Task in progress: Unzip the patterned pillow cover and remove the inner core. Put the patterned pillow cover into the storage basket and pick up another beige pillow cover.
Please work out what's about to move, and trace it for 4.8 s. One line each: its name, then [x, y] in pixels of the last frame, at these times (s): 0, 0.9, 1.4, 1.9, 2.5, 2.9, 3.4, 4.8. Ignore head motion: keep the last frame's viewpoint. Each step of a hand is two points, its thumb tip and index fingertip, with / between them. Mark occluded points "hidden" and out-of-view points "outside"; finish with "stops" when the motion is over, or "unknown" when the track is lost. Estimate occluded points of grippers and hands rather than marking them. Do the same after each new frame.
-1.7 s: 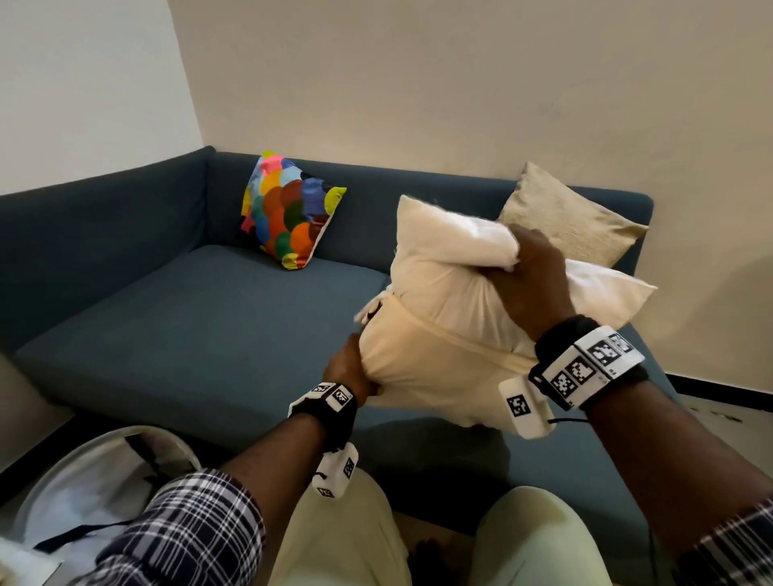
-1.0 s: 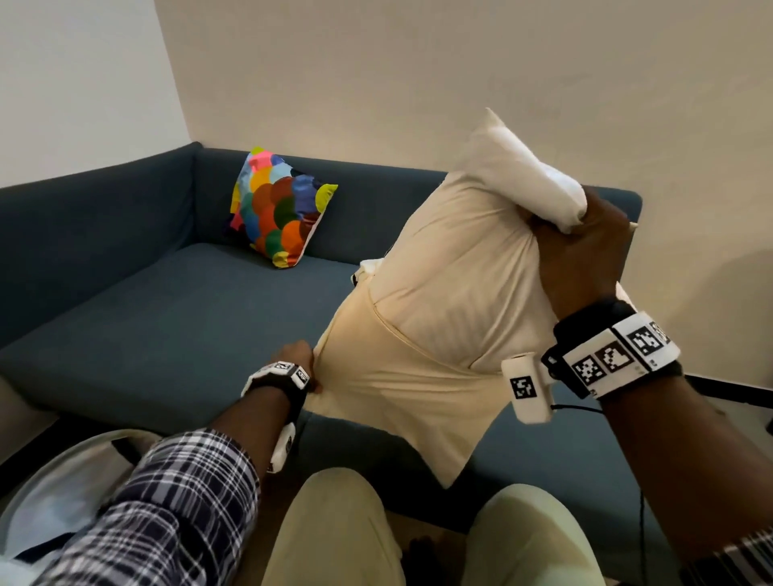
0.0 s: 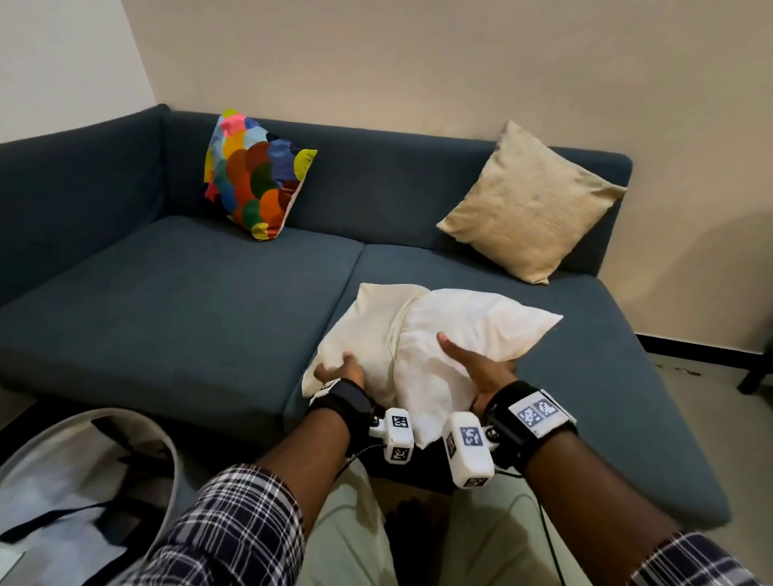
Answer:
white inner pillow core: [453, 348] [466, 313] [509, 308] [551, 260] [547, 326] stops
patterned pillow cover with cream back: [362, 338] [363, 350] [341, 323] [329, 339] [348, 334] [326, 344] [194, 384] [124, 494]
left hand: [347, 352]/[326, 369] [312, 327]/[287, 331] [273, 337]/[235, 333] [286, 350]/[231, 352] [326, 329]/[316, 332] [296, 343]/[286, 335] [160, 399]/[172, 386] outside
right hand: [435, 339]/[503, 354] [500, 355]/[500, 348] [634, 343]/[616, 337] [615, 321]/[607, 307] [504, 329]/[521, 307] [321, 342]/[323, 334] [166, 414]/[179, 359] [21, 528]/[1, 520]

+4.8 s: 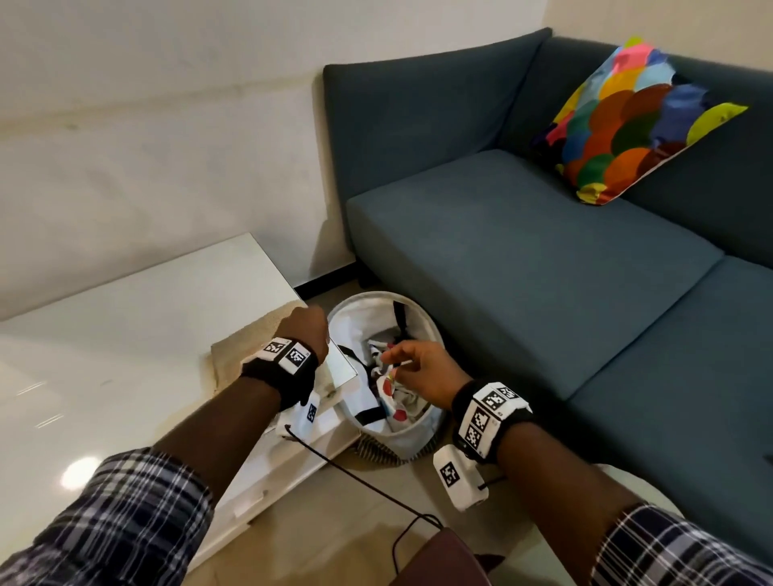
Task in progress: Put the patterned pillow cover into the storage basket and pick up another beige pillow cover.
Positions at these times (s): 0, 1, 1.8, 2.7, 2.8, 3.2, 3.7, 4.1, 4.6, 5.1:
beige zippered pillow cover: [260, 350] outside outside outside outside outside outside outside outside outside
left hand: [319, 338]/[323, 334] outside outside [702, 356]/[700, 341] [725, 335]/[720, 321] outside outside outside outside outside
right hand: [393, 373]/[383, 358] outside outside outside outside outside outside outside outside outside

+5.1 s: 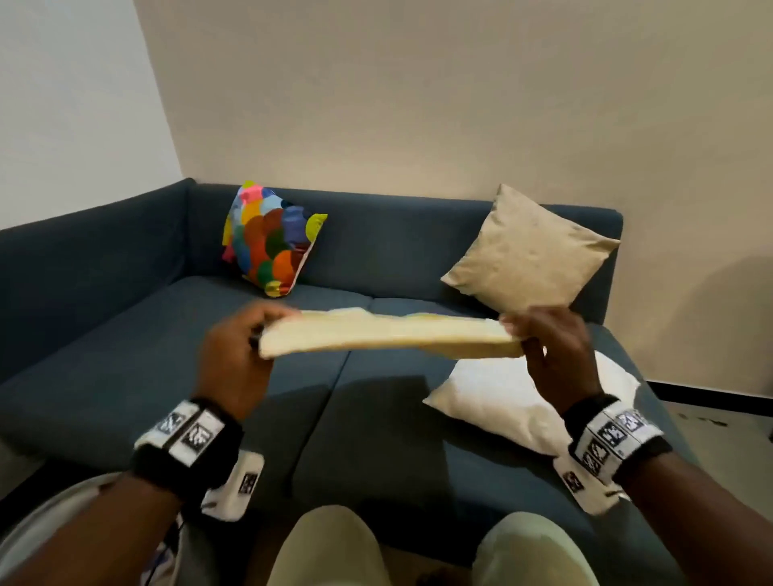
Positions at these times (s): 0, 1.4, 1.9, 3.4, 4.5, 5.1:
beige zippered pillow cover: [393, 333] [400, 428] [402, 430] [376, 438] [359, 442] [357, 436]
left hand: [279, 334]/[294, 322] [318, 447]/[301, 431] [315, 451]/[308, 436] [308, 453]/[309, 455] [291, 423]/[291, 399] [314, 471]/[293, 446]
right hand: [527, 327]/[512, 325] [317, 452]/[328, 454] [331, 450]/[330, 459] [468, 441]/[479, 442] [417, 421]/[407, 382] [420, 470]/[414, 412]

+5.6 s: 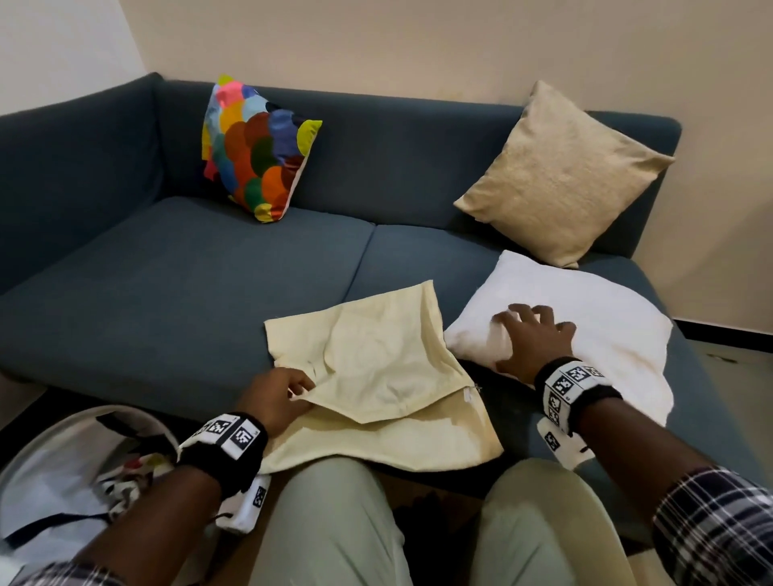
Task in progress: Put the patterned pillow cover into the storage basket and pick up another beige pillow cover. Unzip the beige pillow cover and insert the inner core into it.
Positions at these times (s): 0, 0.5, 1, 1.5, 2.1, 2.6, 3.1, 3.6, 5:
white inner pillow core: [570, 329] [594, 308] [437, 461] [406, 520] stops
beige zippered pillow cover: [377, 381] [381, 383] [360, 331] [370, 341] [366, 339] [372, 339] [384, 343] [382, 343] [451, 350]
left hand: [312, 406]/[314, 395] [322, 368]/[311, 383] [300, 380]/[299, 387] [298, 349]/[319, 371] [336, 387]/[338, 349] [343, 382]/[348, 361] [328, 381]/[320, 390] [306, 392]/[296, 376] [437, 412]/[430, 372]
right hand: [493, 364]/[496, 322] [635, 255]/[625, 241] [427, 495]/[407, 467] [383, 487]/[374, 452] [449, 395]/[430, 386] [439, 389]/[455, 355] [473, 404]/[474, 409] [473, 409]/[484, 402] [512, 389]/[524, 391]

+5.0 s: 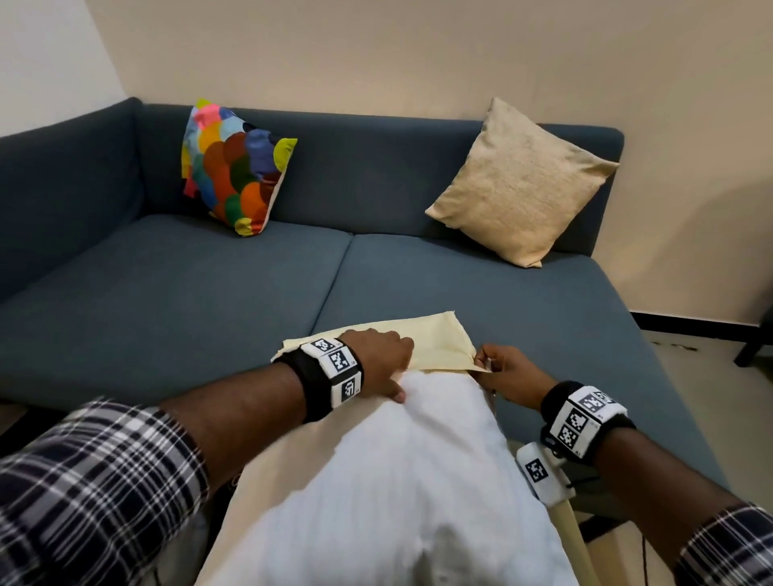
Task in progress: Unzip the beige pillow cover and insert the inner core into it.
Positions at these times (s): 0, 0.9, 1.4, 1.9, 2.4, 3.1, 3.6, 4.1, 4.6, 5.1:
white inner pillow core: [399, 483] [399, 483] [380, 468] [384, 424] [375, 433] [376, 426] [392, 422] [386, 427] [392, 439] [425, 435]
beige zippered pillow cover: [417, 341] [433, 350] [397, 352] [392, 312] [381, 321] [400, 321] [399, 319] [375, 322] [390, 322] [382, 321]
left hand: [404, 397]/[398, 362] [362, 337]/[352, 338] [290, 398]/[274, 419] [324, 341]/[316, 353] [336, 362]/[324, 348] [339, 376]/[334, 384] [342, 374]/[343, 384] [310, 401]/[319, 412] [328, 338]/[314, 338] [408, 325]/[410, 325]
right hand: [473, 374]/[484, 375] [486, 390]/[493, 385] [468, 389]/[480, 379] [490, 347]/[500, 336] [438, 345]/[430, 335] [333, 358]/[363, 357] [371, 332]/[371, 336] [317, 376]/[332, 349] [360, 363]/[368, 346] [451, 376]/[451, 361]

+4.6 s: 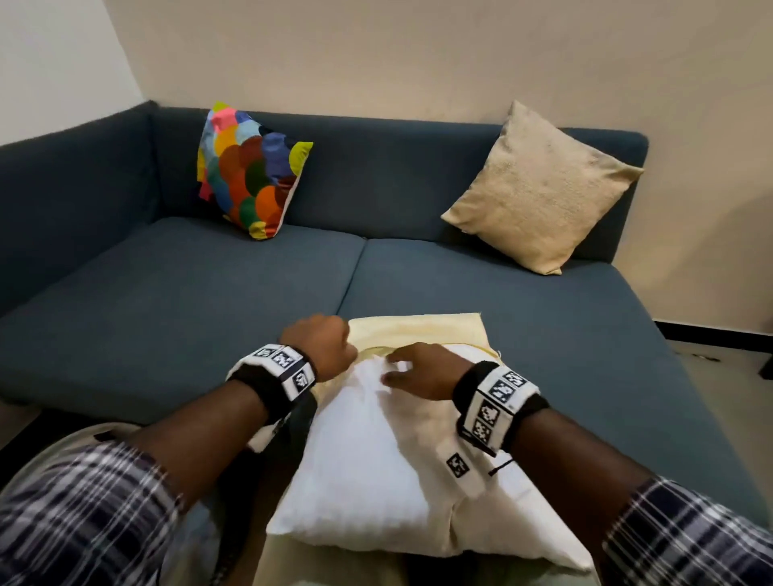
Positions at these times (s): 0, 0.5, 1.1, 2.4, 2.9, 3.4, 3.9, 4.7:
white inner pillow core: [417, 457] [449, 453] [427, 468] [427, 468] [448, 439] [390, 389] [375, 395] [395, 421]
beige zippered pillow cover: [413, 333] [402, 331] [434, 330] [418, 349] [410, 338] [409, 328] [429, 354] [421, 349]
left hand: [350, 349]/[335, 348] [429, 335]/[431, 335] [459, 361]/[452, 362] [326, 389]/[330, 386] [476, 499]/[470, 383] [466, 411]/[469, 339] [479, 413]/[459, 377] [331, 369]/[328, 387]
right hand: [382, 376]/[389, 357] [475, 390]/[475, 374] [488, 367]/[503, 380] [511, 386]/[509, 391] [504, 368]/[514, 377] [482, 374]/[477, 372] [510, 403]/[512, 418] [363, 449]/[325, 392]

